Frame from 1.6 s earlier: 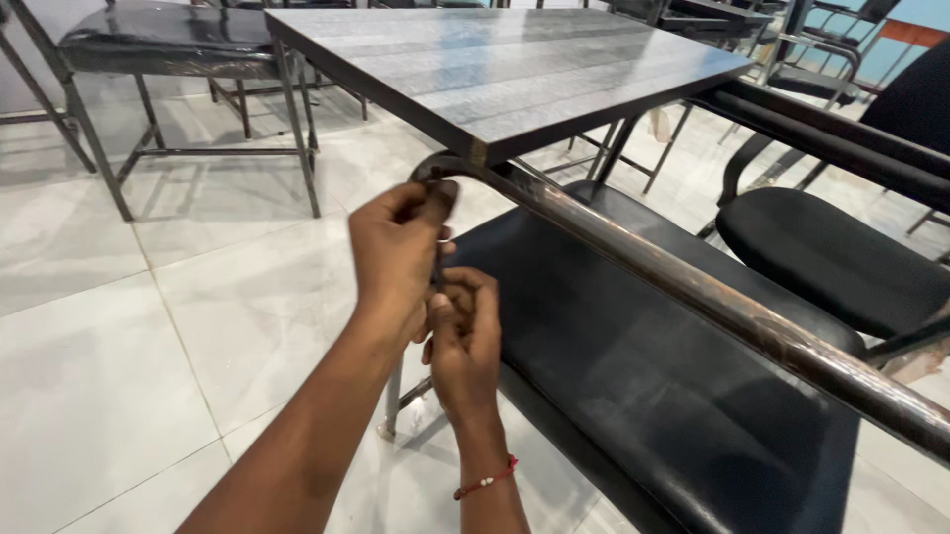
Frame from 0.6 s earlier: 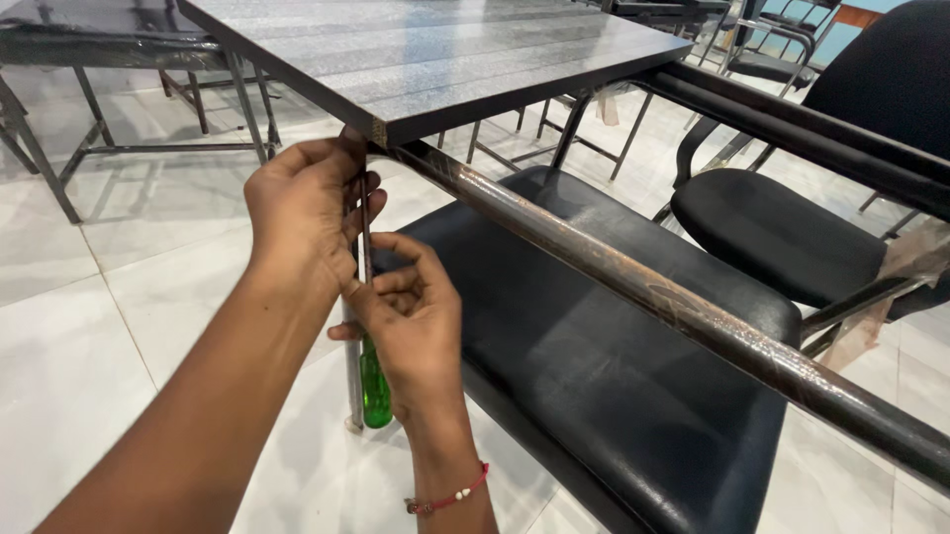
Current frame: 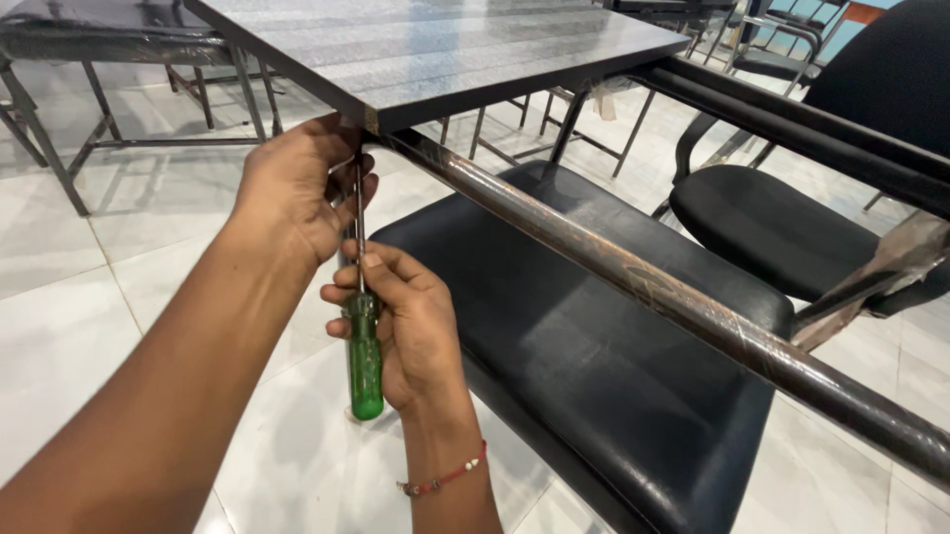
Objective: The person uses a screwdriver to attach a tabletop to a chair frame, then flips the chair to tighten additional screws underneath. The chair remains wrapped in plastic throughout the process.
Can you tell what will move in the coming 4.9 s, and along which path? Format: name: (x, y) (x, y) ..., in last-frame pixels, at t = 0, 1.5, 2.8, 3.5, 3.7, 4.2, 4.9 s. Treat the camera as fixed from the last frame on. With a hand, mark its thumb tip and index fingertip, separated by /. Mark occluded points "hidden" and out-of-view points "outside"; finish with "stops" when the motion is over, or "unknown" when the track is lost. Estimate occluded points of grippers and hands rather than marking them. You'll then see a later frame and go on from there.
green-handled screwdriver: (362, 294) (370, 286) (381, 273) (370, 268) (364, 275) (366, 267) (354, 278)
right hand: (371, 251)/(345, 247) (382, 274)/(357, 275) (398, 260)/(377, 269) (377, 268)/(369, 265) (388, 257)/(346, 267) (373, 261)/(384, 265) (362, 271)/(362, 260)

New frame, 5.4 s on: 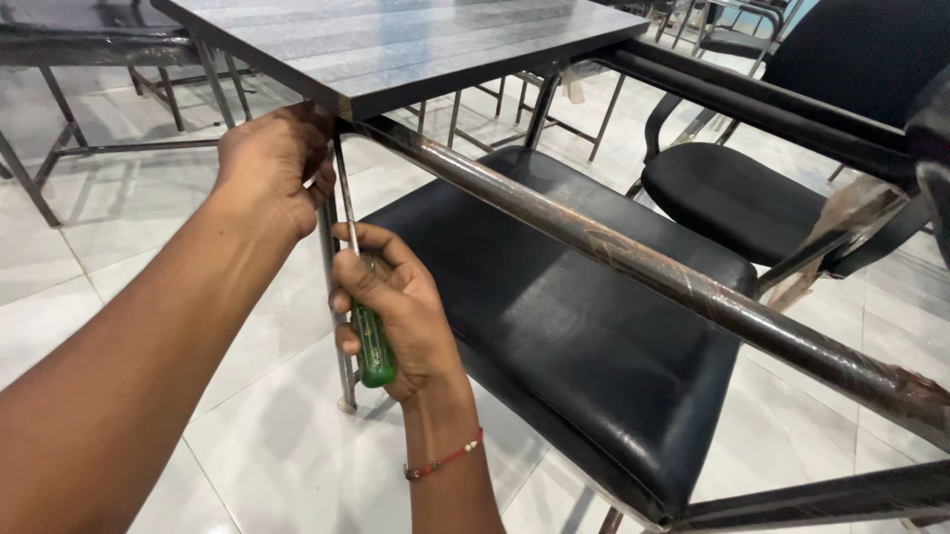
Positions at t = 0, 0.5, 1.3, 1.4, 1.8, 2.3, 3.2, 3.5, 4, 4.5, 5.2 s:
green-handled screwdriver: (356, 260) (363, 256) (444, 277) (477, 252) hidden hidden hidden hidden outside outside outside
black chair with grey tabletop: (564, 297) (564, 297) (601, 224) (595, 211) outside outside outside outside outside outside outside
left hand: (322, 138)/(315, 114) (263, 103)/(293, 116) (296, 66)/(299, 114) (333, 112)/(284, 169) outside unknown
right hand: (349, 246)/(336, 227) (392, 244)/(338, 226) (415, 321)/(421, 290) (473, 316)/(461, 275) unknown

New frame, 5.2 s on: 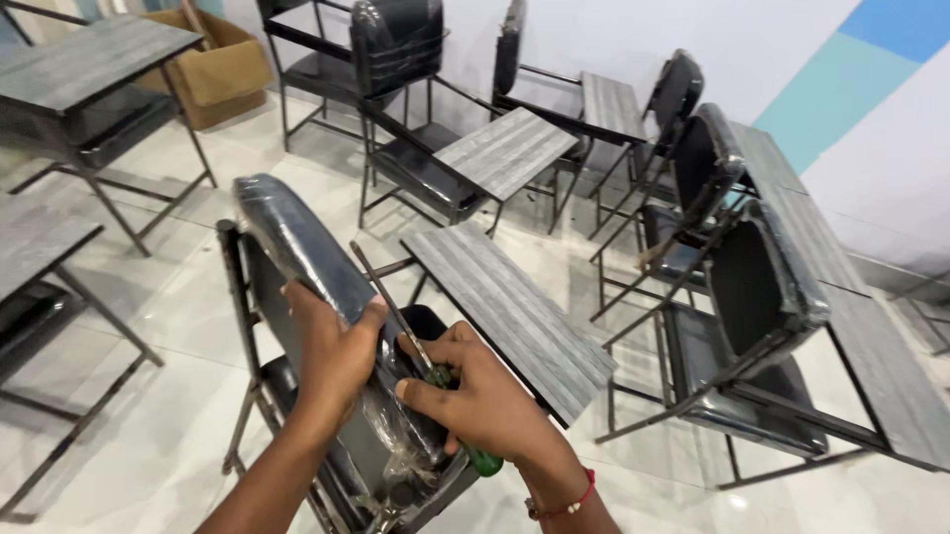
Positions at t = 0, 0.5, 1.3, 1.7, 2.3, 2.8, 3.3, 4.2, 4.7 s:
green-handled screwdriver: (423, 360) (264, 314) outside outside (439, 401) (447, 441) outside (518, 412) (568, 302)
black chair with grey tabletop: (401, 378) (334, 371) (105, 315) (119, 319) (241, 365) (246, 378) (246, 429) (317, 397) (256, 366)
left hand: (377, 305)/(322, 277) (262, 239)/(251, 216) outside outside (382, 368)/(363, 340) (402, 447)/(383, 414) outside/(359, 496) (485, 403)/(479, 371) (554, 281)/(544, 266)
right hand: (395, 390)/(402, 347) (214, 323)/(248, 304) outside outside (440, 416)/(451, 389) (436, 448)/(460, 403) outside/(455, 495) (518, 417)/(496, 405) (579, 321)/(562, 303)

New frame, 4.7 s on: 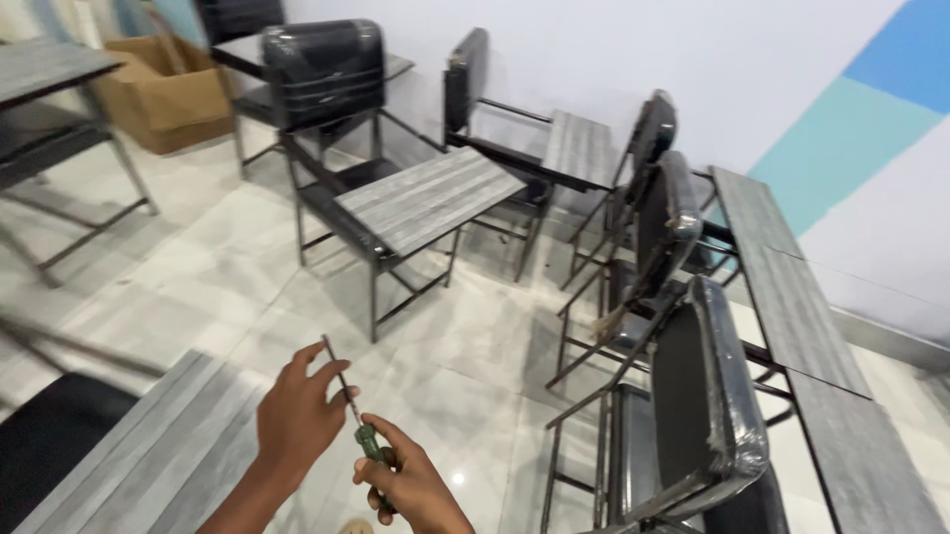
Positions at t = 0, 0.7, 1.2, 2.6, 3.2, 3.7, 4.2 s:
green-handled screwdriver: (361, 426) (422, 219) (487, 175) (470, 135) (459, 169) (460, 170) (447, 153)
left hand: (354, 390)/(346, 367) (412, 203)/(407, 189) (481, 151)/(482, 135) (448, 139)/(431, 129) (453, 165)/(440, 163) (448, 166)/(426, 157) (367, 182)/(335, 188)
right hand: (357, 462)/(364, 421) (417, 234)/(428, 230) (482, 182)/(479, 190) (481, 141)/(477, 139) (460, 172)/(453, 170) (452, 172)/(446, 176) (445, 157)/(435, 146)

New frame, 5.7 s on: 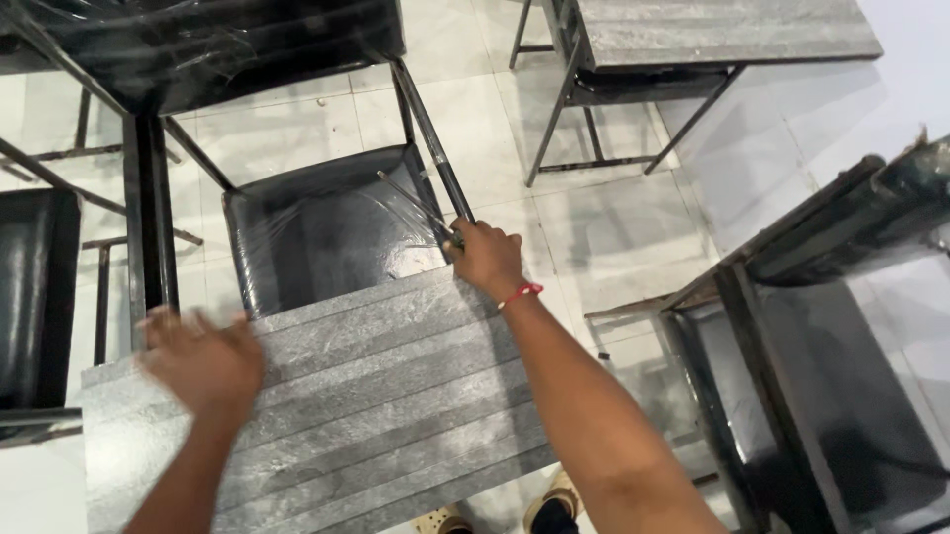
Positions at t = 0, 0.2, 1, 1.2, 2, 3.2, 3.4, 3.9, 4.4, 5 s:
green-handled screwdriver: (438, 223) (445, 263) (482, 328) (493, 333) (454, 315) (357, 334) (356, 331) (343, 344) (338, 352) (368, 283)
black plastic-wrapped chair with grey tabletop: (334, 237) (339, 234) (352, 237) (349, 237) (308, 215) (296, 189) (291, 187) (291, 191) (297, 193) (313, 198)
left hand: (240, 315)/(189, 308) (400, 309)/(351, 285) (403, 431)/(329, 481) (410, 433)/(329, 479) (392, 430)/(281, 436) (263, 414)/(158, 390) (261, 415)/(152, 391) (264, 416)/(151, 392) (251, 403)/(174, 380) (294, 341)/(242, 349)
right hand: (447, 247)/(454, 232) (433, 276)/(438, 252) (489, 348)/(482, 297) (494, 349)/(492, 296) (454, 332)/(453, 284) (358, 356)/(362, 293) (356, 354)/(362, 291) (355, 363)/(350, 301) (374, 359)/(356, 320) (380, 294)/(358, 260)

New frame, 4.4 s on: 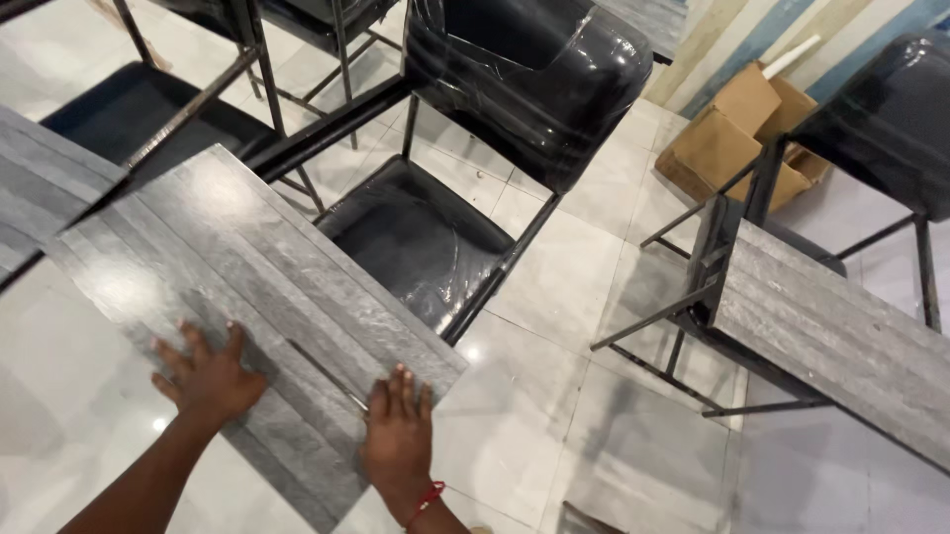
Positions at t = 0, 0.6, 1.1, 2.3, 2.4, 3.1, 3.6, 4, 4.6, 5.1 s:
green-handled screwdriver: (353, 398) (415, 366) (412, 365) (421, 368) (431, 371) (438, 407) (428, 410) (436, 412) (430, 396) (428, 396)
black plastic-wrapped chair with grey tabletop: (416, 245) (421, 367) stops
left hand: (266, 382)/(235, 325) (332, 364)/(295, 343) (334, 368)/(302, 356) (383, 447)/(378, 385) (372, 439)/(378, 368) (383, 430)/(374, 361) (371, 402)/(357, 360) (442, 481)/(429, 453) (423, 377)/(418, 363) (431, 384)/(424, 378)
right hand: (374, 424)/(385, 383) (417, 380)/(421, 344) (415, 385)/(419, 350) (410, 386)/(421, 355) (413, 385)/(428, 351) (415, 420)/(413, 422) (412, 424)/(417, 433) (423, 422)/(424, 425) (440, 405)/(422, 414) (437, 403)/(422, 414)

